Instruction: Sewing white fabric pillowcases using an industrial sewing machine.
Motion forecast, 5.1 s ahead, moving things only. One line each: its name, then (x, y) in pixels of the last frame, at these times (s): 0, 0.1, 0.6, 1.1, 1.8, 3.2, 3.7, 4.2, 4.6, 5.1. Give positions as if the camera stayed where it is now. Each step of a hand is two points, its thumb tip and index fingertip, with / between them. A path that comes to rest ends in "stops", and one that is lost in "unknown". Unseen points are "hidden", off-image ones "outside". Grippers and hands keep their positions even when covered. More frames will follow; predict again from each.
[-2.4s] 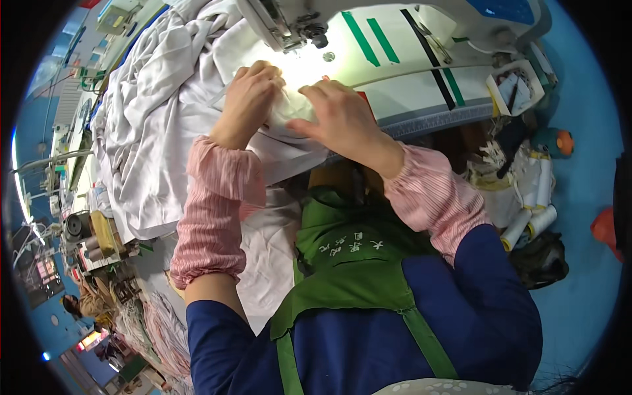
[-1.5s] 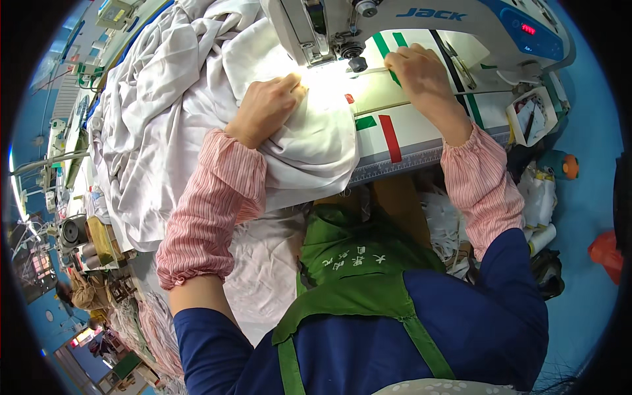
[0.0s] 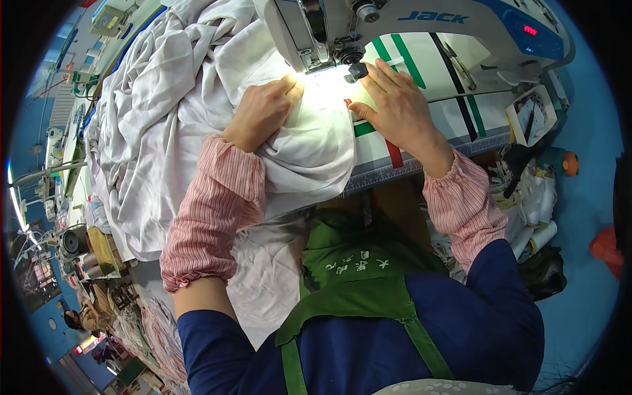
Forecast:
large white fabric piece: (188, 99) (186, 100) (185, 106) (181, 108) (186, 156) (227, 186) (237, 172) (214, 161) (214, 160) (247, 201)
left hand: (291, 99)/(302, 86) (289, 97)/(300, 84) (290, 95)/(297, 86) (287, 91)/(293, 83) (154, 257)/(147, 250) (282, 341)/(285, 335) (186, 143)/(182, 132) (157, 180)/(151, 157) (125, 93)/(126, 88) (171, 140)/(161, 131)
right hand: (350, 105)/(365, 77) (349, 100)/(366, 76) (344, 67)/(347, 64) (349, 110)/(346, 102) (292, 237)/(273, 238) (338, 281)/(334, 276) (330, 292)/(305, 272) (335, 253)/(334, 241) (282, 225)/(281, 203) (362, 344)/(342, 327)

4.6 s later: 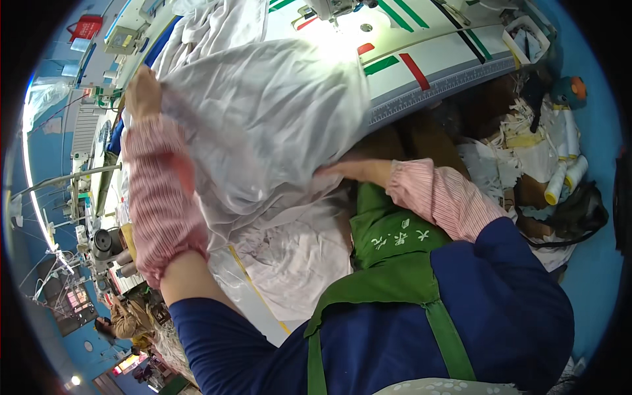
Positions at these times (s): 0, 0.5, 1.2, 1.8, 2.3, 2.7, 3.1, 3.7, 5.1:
large white fabric piece: (252, 123) (289, 154) (348, 247) (358, 249) (304, 153) (280, 118) (278, 105) (275, 96) (247, 134)
left hand: (159, 77)/(159, 74) (205, 125)/(193, 120) (423, 301)/(434, 294) (439, 306)/(447, 299) (304, 152)/(277, 130) (269, 124)/(240, 113) (247, 95)/(228, 89) (221, 59)/(215, 65) (241, 73)/(235, 51)
right hand: (326, 180)/(322, 163) (429, 292)/(404, 275) (445, 305)/(437, 307) (451, 305)/(447, 299) (435, 238)/(429, 239) (427, 206)/(422, 204) (420, 173)/(413, 168) (399, 119)/(390, 112) (388, 172)/(378, 162)

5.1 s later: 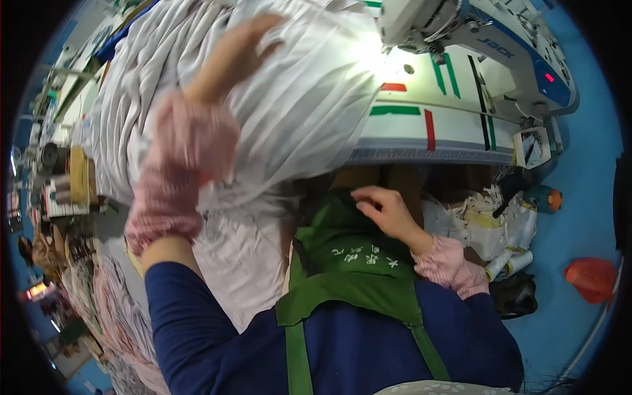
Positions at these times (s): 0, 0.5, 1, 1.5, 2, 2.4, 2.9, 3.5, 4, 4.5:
large white fabric piece: (247, 109) (209, 159) (267, 186) (279, 205) (274, 181) (274, 186) (280, 167) (284, 172) (302, 171) (288, 109)
left hand: (275, 45)/(284, 21) (230, 249)/(235, 241) (197, 111)/(181, 91) (377, 287)/(358, 272) (368, 315)/(372, 311) (364, 294)/(370, 291) (340, 270)/(343, 265) (339, 262)/(350, 256) (362, 284)/(369, 281) (379, 146)/(392, 134)
right hand: (360, 204)/(355, 191) (250, 253)/(243, 246) (343, 335)/(328, 321) (338, 330)/(326, 317) (327, 257)/(322, 246) (370, 265)/(369, 269) (370, 273)/(370, 275) (372, 284)/(374, 284) (384, 282)/(388, 279) (388, 245)/(387, 241)

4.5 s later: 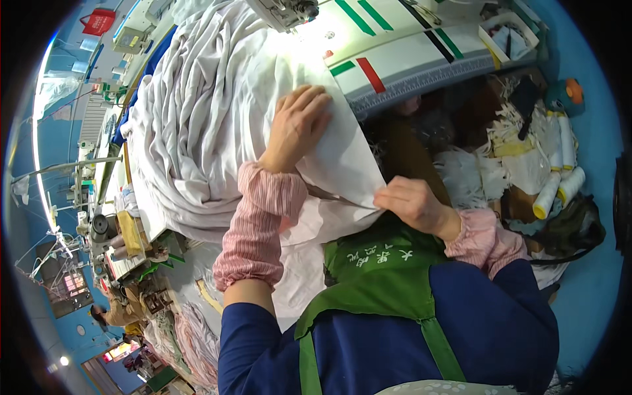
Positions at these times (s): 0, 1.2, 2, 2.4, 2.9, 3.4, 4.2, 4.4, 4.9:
large white fabric piece: (232, 123) (265, 92) (193, 118) (205, 148) (194, 160) (151, 171) (166, 192) (203, 209) (238, 122)
left hand: (331, 115)/(333, 98) (279, 43)/(281, 33) (269, 12)/(261, 13) (180, 206)/(176, 199) (183, 214)/(190, 214) (169, 181)/(166, 177) (124, 254)/(118, 248) (139, 344)/(131, 340) (233, 121)/(216, 107)
right hand: (387, 206)/(381, 201) (348, 89)/(331, 84) (321, 64)/(307, 63) (317, 147)/(288, 141) (286, 169)/(261, 161) (143, 152)/(152, 142) (181, 242)/(184, 234) (268, 344)/(273, 338) (365, 236)/(356, 230)

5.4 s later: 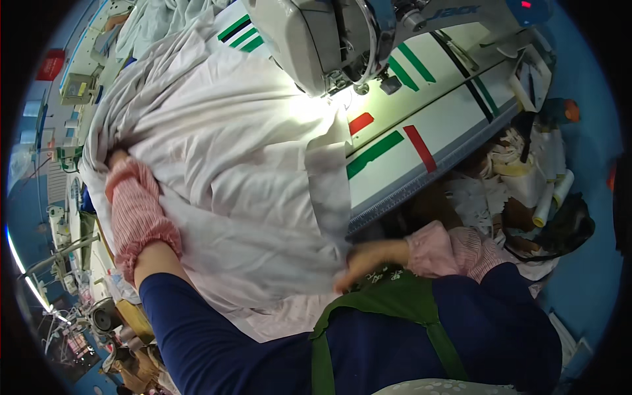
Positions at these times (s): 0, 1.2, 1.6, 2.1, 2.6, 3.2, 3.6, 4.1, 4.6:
large white fabric piece: (232, 158) (275, 270) (264, 244) (271, 235) (346, 306) (332, 286) (273, 197) (273, 195) (265, 185)
left hand: (134, 142)/(131, 145) (382, 289)/(388, 266) (379, 265)/(379, 260) (373, 272)/(374, 264) (439, 337)/(447, 331) (432, 333)/(440, 324) (297, 218)/(254, 198) (262, 174)/(220, 154) (231, 136)/(197, 122)
right hand: (336, 289)/(353, 279) (418, 322)/(413, 314) (396, 237)/(395, 232) (390, 252)/(389, 253) (443, 328)/(439, 323) (447, 302)/(443, 304) (423, 275)/(417, 275) (418, 238)/(410, 239) (404, 198)/(398, 196)

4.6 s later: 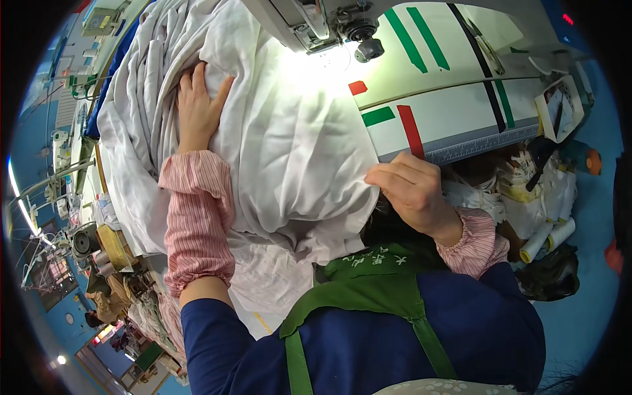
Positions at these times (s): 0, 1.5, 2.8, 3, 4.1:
large white fabric piece: (247, 133) (262, 171) (257, 158) (252, 142) (238, 125)
left hand: (230, 81)/(202, 63) (242, 75)/(238, 59) (279, 177)/(249, 142) (264, 153)/(237, 120) (219, 47)/(203, 30)
right hand: (384, 180)/(375, 176) (377, 199)/(375, 189) (393, 251)/(385, 252) (389, 233)/(380, 234) (354, 109)/(339, 106)

